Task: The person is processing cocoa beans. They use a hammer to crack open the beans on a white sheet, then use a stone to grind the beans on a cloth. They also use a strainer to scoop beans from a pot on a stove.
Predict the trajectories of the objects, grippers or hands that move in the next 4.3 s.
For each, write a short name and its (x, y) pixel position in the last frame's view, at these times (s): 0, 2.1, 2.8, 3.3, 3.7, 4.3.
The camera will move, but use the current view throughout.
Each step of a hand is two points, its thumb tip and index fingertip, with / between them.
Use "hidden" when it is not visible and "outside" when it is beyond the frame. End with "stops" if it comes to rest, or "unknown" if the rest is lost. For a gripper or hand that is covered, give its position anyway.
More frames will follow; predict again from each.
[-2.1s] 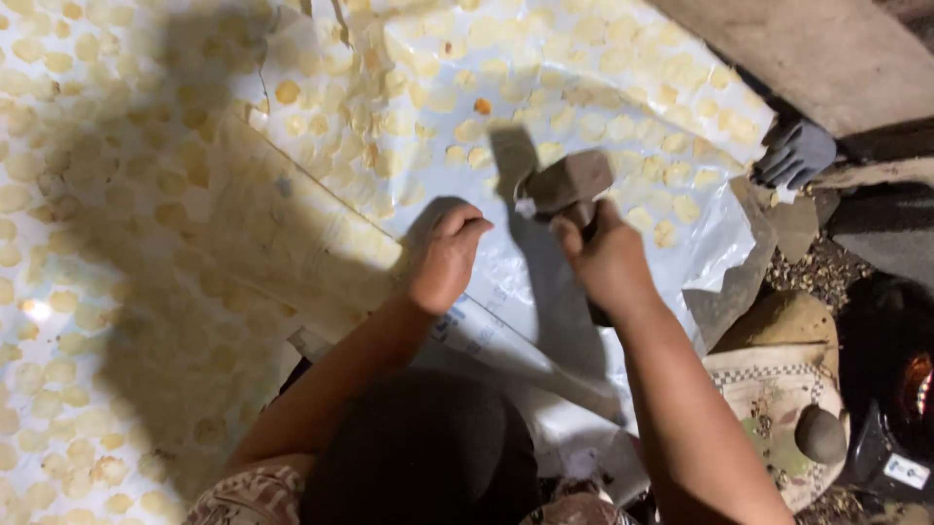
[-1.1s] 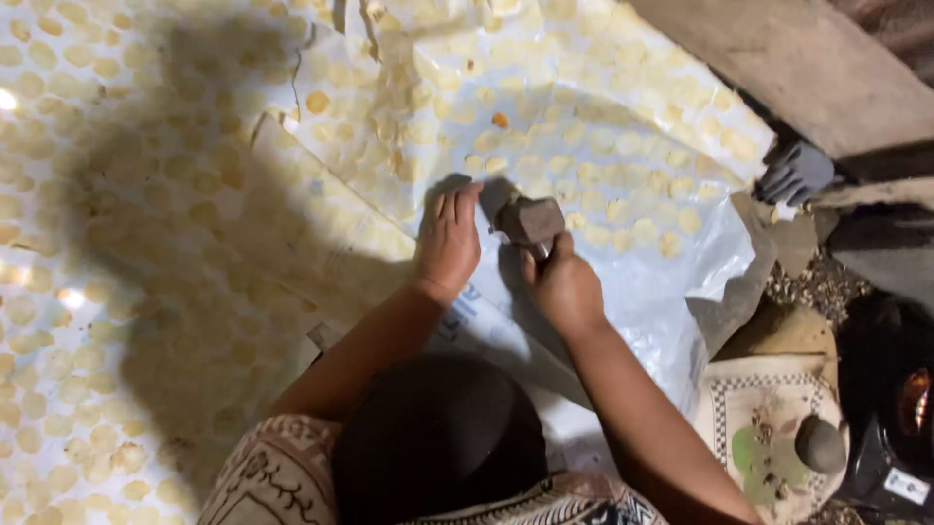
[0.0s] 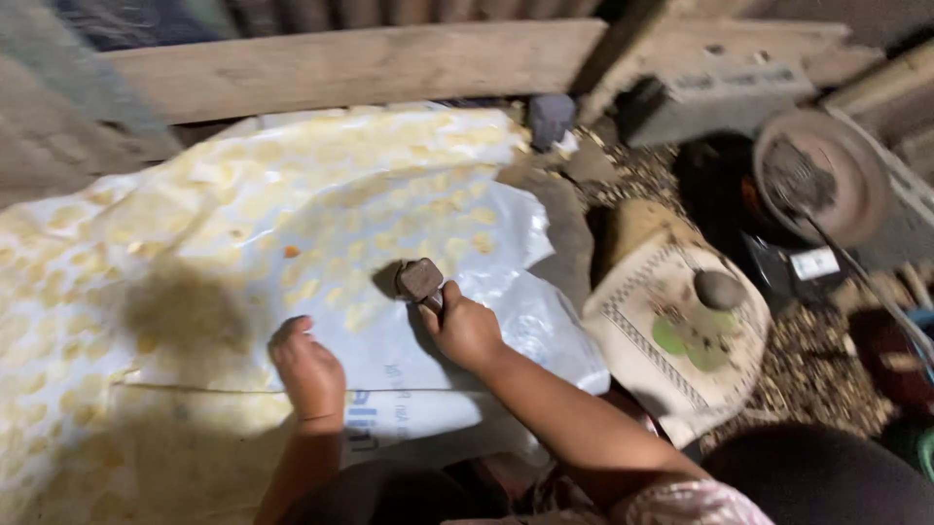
wire strainer with metal handle: (817, 226) outside outside outside outside outside
perforated skimmer with wooden handle: hidden (849, 373) (849, 373) (849, 373) (849, 373) (873, 332)
left hand: (309, 336)/(314, 317) (380, 397)/(380, 356) (653, 338)/(652, 284) (651, 332)/(656, 286) (644, 321)/(653, 314) (644, 316)/(651, 304)
right hand: (423, 312)/(446, 304) (815, 315)/(800, 302) (848, 376)/(832, 352) (816, 426)/(807, 390) (894, 455)/(897, 449) (832, 352)/(837, 356)

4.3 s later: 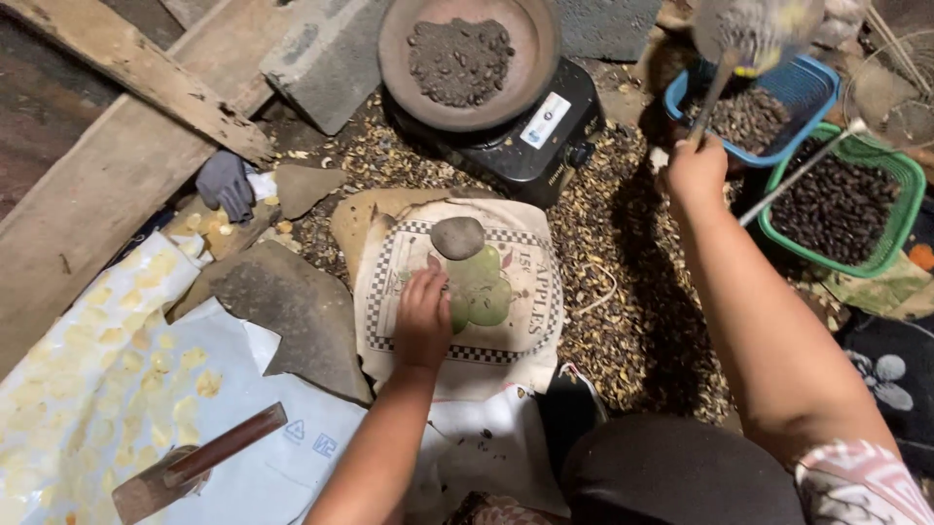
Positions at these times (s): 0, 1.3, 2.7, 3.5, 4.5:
round grey stone: (457, 238) (457, 238) (489, 248) (465, 257) (466, 262)
perforated skimmer with wooden handle: (734, 51) (511, 34) (396, 140) stops
right hand: (677, 139)/(690, 134) (585, 118)/(576, 85) (472, 261)/(474, 232) (454, 269)/(456, 245) (461, 276)/(455, 248)

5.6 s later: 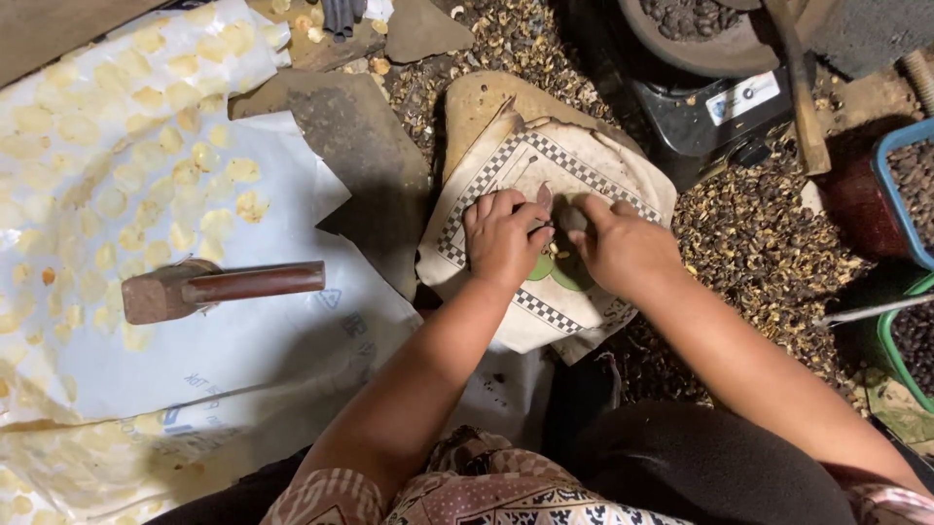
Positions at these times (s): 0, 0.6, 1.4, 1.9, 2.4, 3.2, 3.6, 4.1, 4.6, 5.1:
round grey stone: (574, 217) (567, 201) (561, 206) (547, 214) (554, 212) (542, 233) (564, 211) (587, 213) (564, 236) (557, 211)
left hand: (544, 234)/(541, 216) (528, 226)/(523, 212) (520, 228)/(524, 213) (532, 232)/(527, 205) (526, 228)/(516, 217) (514, 228)/(515, 217) (537, 238)/(534, 222) (530, 232)/(525, 213) (518, 233)/(515, 211) (509, 228)/(508, 208)
right hand: (578, 238)/(579, 201) (570, 219)/(576, 189) (561, 223)/(567, 183) (550, 235)/(554, 194) (556, 228)/(561, 198) (543, 251)/(533, 223) (574, 233)/(575, 192) (590, 229)/(604, 189) (562, 258)/(564, 219) (562, 227)/(566, 191)

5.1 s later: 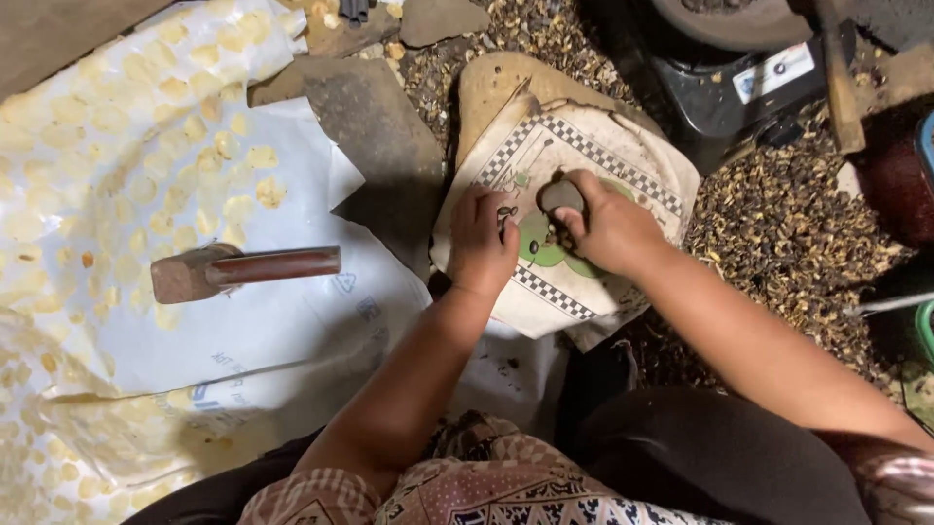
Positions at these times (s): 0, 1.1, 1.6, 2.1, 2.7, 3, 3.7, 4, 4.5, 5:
round grey stone: (560, 200) (556, 192) (537, 174) (539, 191) (501, 202) (594, 180) (584, 210) (573, 215) (623, 192) (623, 192)
left hand: (512, 218)/(510, 198) (511, 217)/(515, 188) (498, 216)/(499, 181) (508, 217)/(511, 180) (520, 248)/(511, 261) (539, 232)/(551, 209) (564, 307)/(562, 294) (566, 308)/(565, 294) (568, 408)/(580, 405) (558, 389)/(560, 382)
right hand: (566, 216)/(569, 179) (560, 210)/(563, 178) (542, 193)/(553, 153) (533, 213)/(544, 179) (511, 210)/(498, 189) (589, 190)/(605, 158) (585, 226)/(595, 191) (575, 237)/(569, 208) (553, 235)/(560, 237) (523, 221)/(528, 207)

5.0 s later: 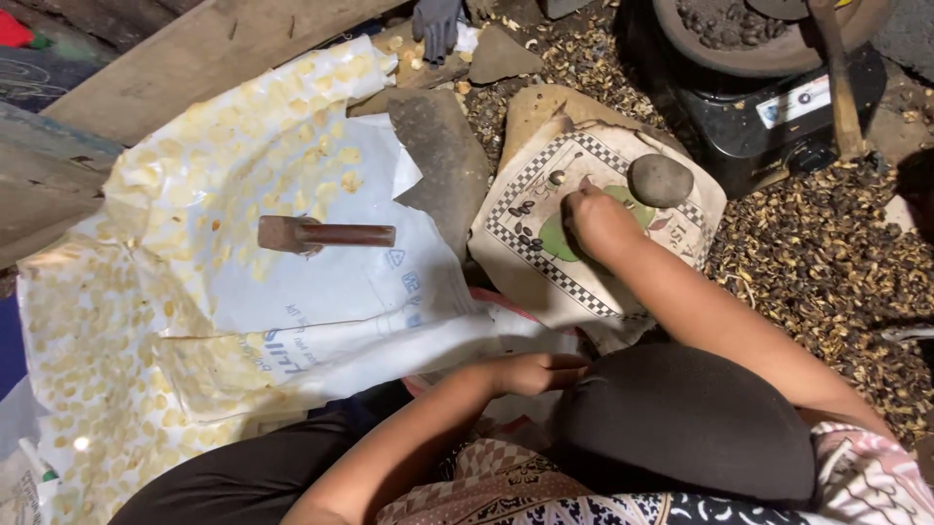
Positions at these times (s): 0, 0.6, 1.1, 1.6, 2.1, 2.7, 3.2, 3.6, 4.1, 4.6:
handful of shelled pale beans: (582, 233) (582, 233) (582, 233) (576, 236) (583, 235) (572, 251) (562, 266) (579, 250) (583, 241) (603, 235)
left hand: (587, 375)/(594, 375) (563, 376)/(577, 362) (555, 305)/(557, 302) (567, 242)/(568, 236) (562, 245)/(567, 239) (532, 253)/(537, 262) (558, 247)/(551, 258) (568, 229)/(588, 219) (573, 232)/(588, 222) (582, 216)/(612, 206)
right hand: (572, 220)/(579, 208) (566, 195)/(569, 188) (586, 260)/(593, 255) (586, 267)/(585, 268) (587, 247)/(584, 246) (567, 257)/(577, 250) (573, 244)/(575, 223) (592, 232)/(591, 249) (624, 216)/(623, 240) (625, 231)/(620, 223)

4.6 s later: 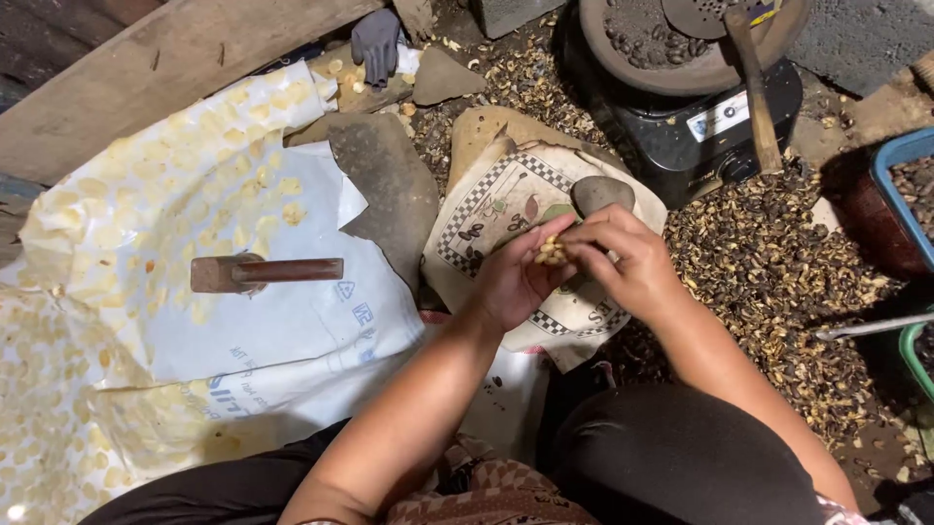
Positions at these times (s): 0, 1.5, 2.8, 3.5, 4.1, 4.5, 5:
hammer with wooden handle: (264, 271) (264, 271) (264, 271) (276, 264) (173, 129) (347, 188) (309, 184)
perforated skimmer with wooden handle: (740, 32) (740, 32) outside outside (309, 45) stops
white plastic sheet with flattened beans: (244, 245) (244, 245) (244, 245) (244, 245) (306, 249) (265, 265) (248, 262)
handful of shelled pale beans: (550, 252) (570, 245) hidden hidden hidden hidden hidden
left hand: (534, 232)/(562, 220) (566, 245)/(576, 230) (459, 230)/(467, 250) (82, 260)/(97, 251) (368, 187)/(373, 192) (315, 224)/(308, 212) (337, 203)/(328, 190)
right hand: (574, 246)/(568, 239) (597, 237)/(591, 228) outside (286, 282)/(315, 262) (299, 140)/(309, 133) (373, 197)/(404, 187) (340, 202)/(381, 191)

